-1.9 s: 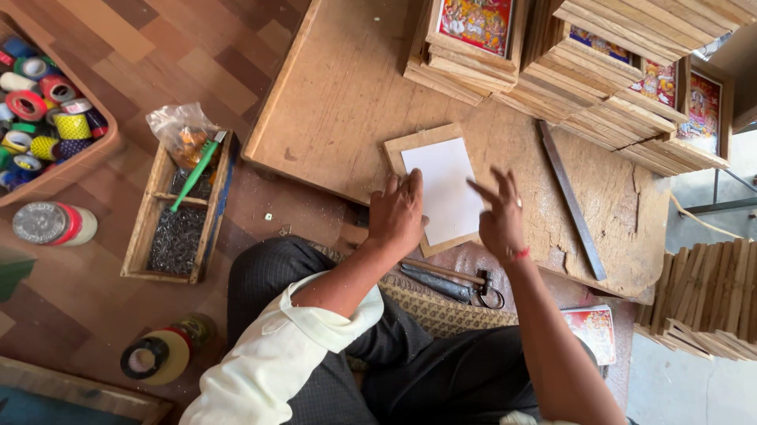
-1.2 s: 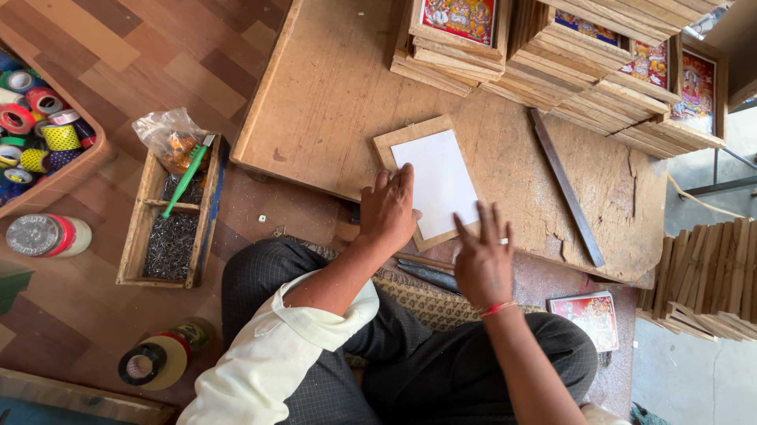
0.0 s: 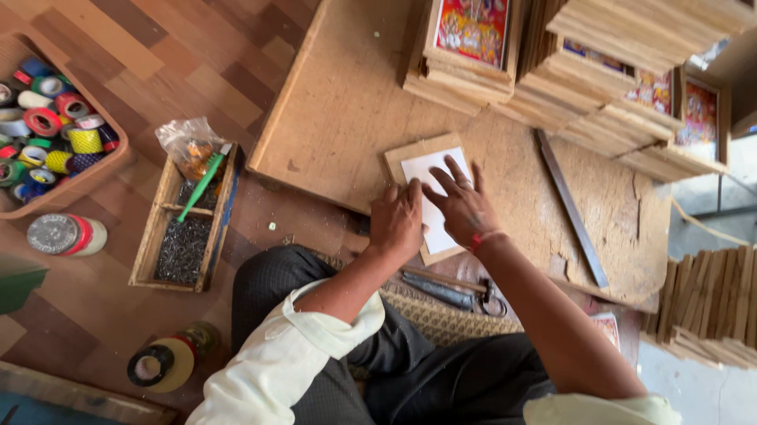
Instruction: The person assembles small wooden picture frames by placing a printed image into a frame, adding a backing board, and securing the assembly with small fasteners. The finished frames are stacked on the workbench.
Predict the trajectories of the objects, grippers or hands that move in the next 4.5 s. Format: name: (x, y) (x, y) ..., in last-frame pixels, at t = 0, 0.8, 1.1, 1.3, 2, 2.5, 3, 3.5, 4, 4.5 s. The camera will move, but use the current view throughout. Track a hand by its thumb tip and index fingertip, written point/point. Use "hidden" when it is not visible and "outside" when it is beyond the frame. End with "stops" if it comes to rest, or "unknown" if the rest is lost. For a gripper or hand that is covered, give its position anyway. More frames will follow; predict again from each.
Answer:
red deity print with white back: (440, 201) (447, 201) (446, 202) (445, 202) (427, 196) (428, 197) (440, 199) (442, 202) (531, 211) (554, 203)
left hand: (427, 227)/(419, 184) (425, 228)/(413, 182) (424, 228)/(412, 184) (419, 224)/(411, 180) (397, 232)/(395, 188) (399, 231)/(400, 184) (415, 226)/(411, 177) (414, 220)/(409, 179) (433, 244)/(424, 248) (459, 252)/(459, 240)
right hand: (455, 210)/(421, 184) (479, 184)/(454, 172) (480, 170)/(478, 165) (576, 213)/(582, 194) outside outside outside (442, 263)/(439, 236) (556, 251)/(559, 254) (572, 248)/(562, 240)

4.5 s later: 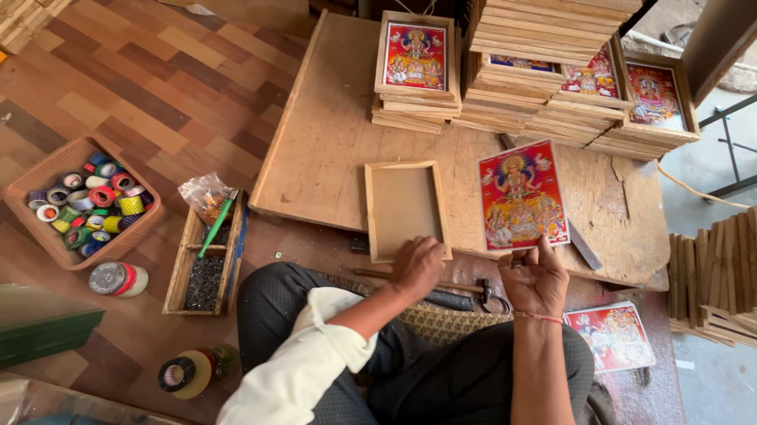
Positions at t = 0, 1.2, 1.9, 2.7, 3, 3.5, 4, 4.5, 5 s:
red deity print with white back: (523, 196) (411, 215) stops
left hand: (447, 257)/(446, 246) (398, 232)/(399, 214) (399, 242)/(402, 217) (401, 247)/(403, 217) (401, 248)/(404, 216) (401, 246)/(405, 217) (393, 223)/(402, 203) (381, 201)/(382, 202) (378, 205)/(378, 207)
right hand: (548, 234)/(539, 229) (435, 247)/(435, 260) (428, 253)/(428, 257) (439, 274)/(480, 251) (426, 270)/(444, 239) (431, 271)/(444, 234) (423, 246)/(441, 213) (391, 203)/(434, 172) (390, 257)/(426, 194)

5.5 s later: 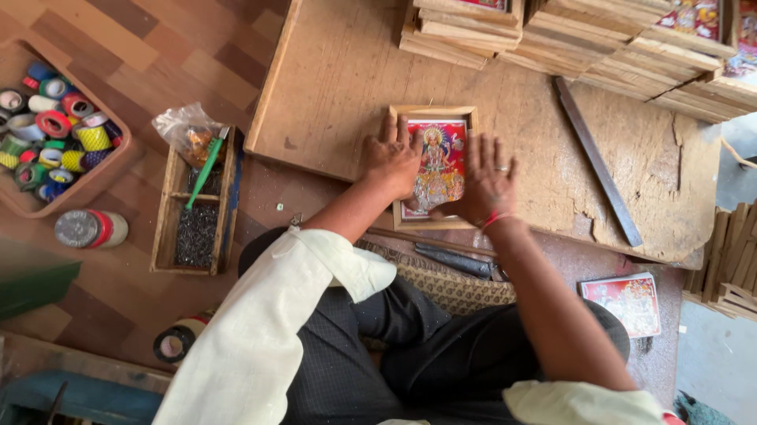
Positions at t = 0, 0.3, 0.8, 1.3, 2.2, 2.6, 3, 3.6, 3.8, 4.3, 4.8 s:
red deity print with white back: (435, 169) (437, 168) (432, 167) (431, 165) (416, 166) (416, 166) (416, 166) (416, 166) (416, 166) (416, 166) hidden
stack of red deity prints: (621, 306) (621, 306) (621, 306) (621, 306) (621, 306) (621, 306) (601, 307) (712, 312) (664, 250) (144, 358) outside
left hand: (409, 205)/(418, 125) (412, 216)/(419, 125) (465, 152)/(461, 117) (468, 209)/(463, 149) (453, 279)/(452, 267) (540, 266)/(539, 252) (592, 312)/(582, 290) (665, 280)/(648, 274) (656, 216)/(636, 211) outside outside
right hand: (431, 222)/(472, 133) (456, 221)/(498, 137) (456, 233)/(488, 162) (452, 234)/(490, 160) (664, 335)/(634, 309) (622, 349)/(621, 346) (624, 320)/(632, 335) (717, 356)/(748, 364) (690, 278)/(727, 259) (280, 285)/(256, 214) outside

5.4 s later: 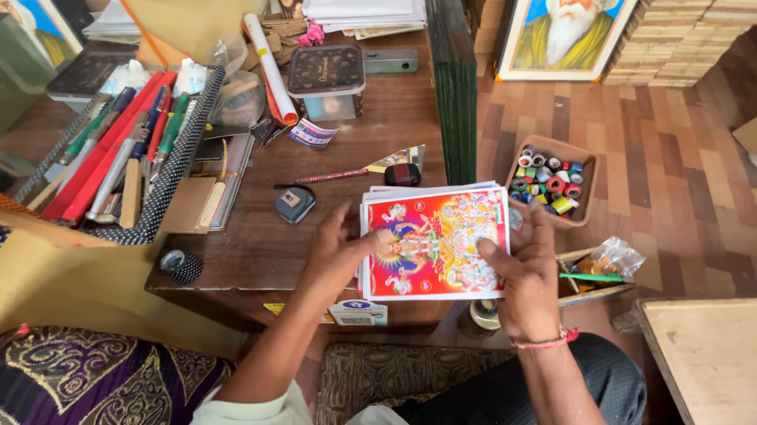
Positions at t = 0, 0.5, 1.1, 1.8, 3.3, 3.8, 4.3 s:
stack of red deity prints: (434, 244) (412, 225) (422, 228) (334, 33) (339, 61) stops
stack of blue deity prints: (428, 190) (410, 183) (423, 186) (342, 73) (337, 79) (337, 79) hidden
black and red tape measure: (402, 175) (402, 175) (402, 175) (402, 175) (413, 175) (325, 32) hidden
left hand: (383, 232)/(368, 206) (370, 222)/(349, 178) (388, 237)/(370, 192) (305, 22)/(303, 20) (414, 184)/(415, 170) (338, 29)/(332, 13) (473, 162)/(462, 142)
right hand: (484, 245)/(529, 197) (455, 239)/(513, 174) (451, 245)/(509, 188) (552, 317)/(574, 285) unknown

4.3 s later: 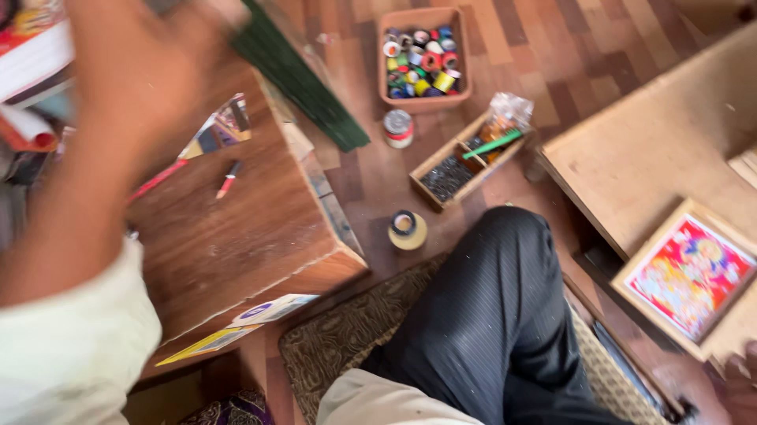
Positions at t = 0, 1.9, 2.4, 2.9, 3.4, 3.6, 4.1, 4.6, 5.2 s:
small wooden picture frame with backing board: (688, 277) (688, 277) (688, 277) (688, 277) (670, 280) (674, 283) (688, 293) stops
red deity print with white back: (688, 277) (688, 277) (688, 277) (688, 277) (669, 281) (674, 283) (685, 293) stops
left hand: (275, 83)/(251, 63) (626, 289)/(634, 241) (651, 357)/(688, 328) (613, 313)/(631, 285) (599, 275)/(600, 257) (609, 269)/(607, 253) (614, 295)/(616, 279) (620, 279)/(616, 265) (626, 279)/(624, 265)
right hand: (749, 348)/(724, 336) outside outside outside outside outside (756, 393)/(743, 333) (729, 346)/outside outside

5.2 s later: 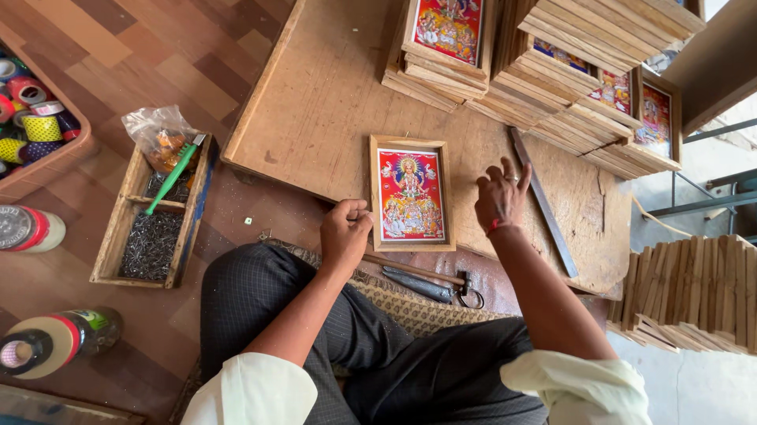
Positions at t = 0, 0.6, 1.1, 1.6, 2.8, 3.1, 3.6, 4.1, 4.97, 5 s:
left hand: (371, 215)/(364, 203) (373, 218)/(367, 208) (373, 217)/(366, 207) (371, 219)/(364, 208) (363, 218)/(359, 210) (361, 218)/(356, 208) (387, 203)/(385, 197) (489, 190)/(493, 184) (516, 185)/(516, 170) (521, 187)/(522, 171)
right hand: (488, 190)/(474, 186) (490, 221)/(484, 193) (468, 227)/(484, 200) (499, 225)/(482, 195) (513, 204)/(504, 205) (507, 203)/(502, 204) (518, 191)/(508, 213) (503, 189)/(487, 187) (478, 197)/(500, 172) (482, 196)/(499, 175)

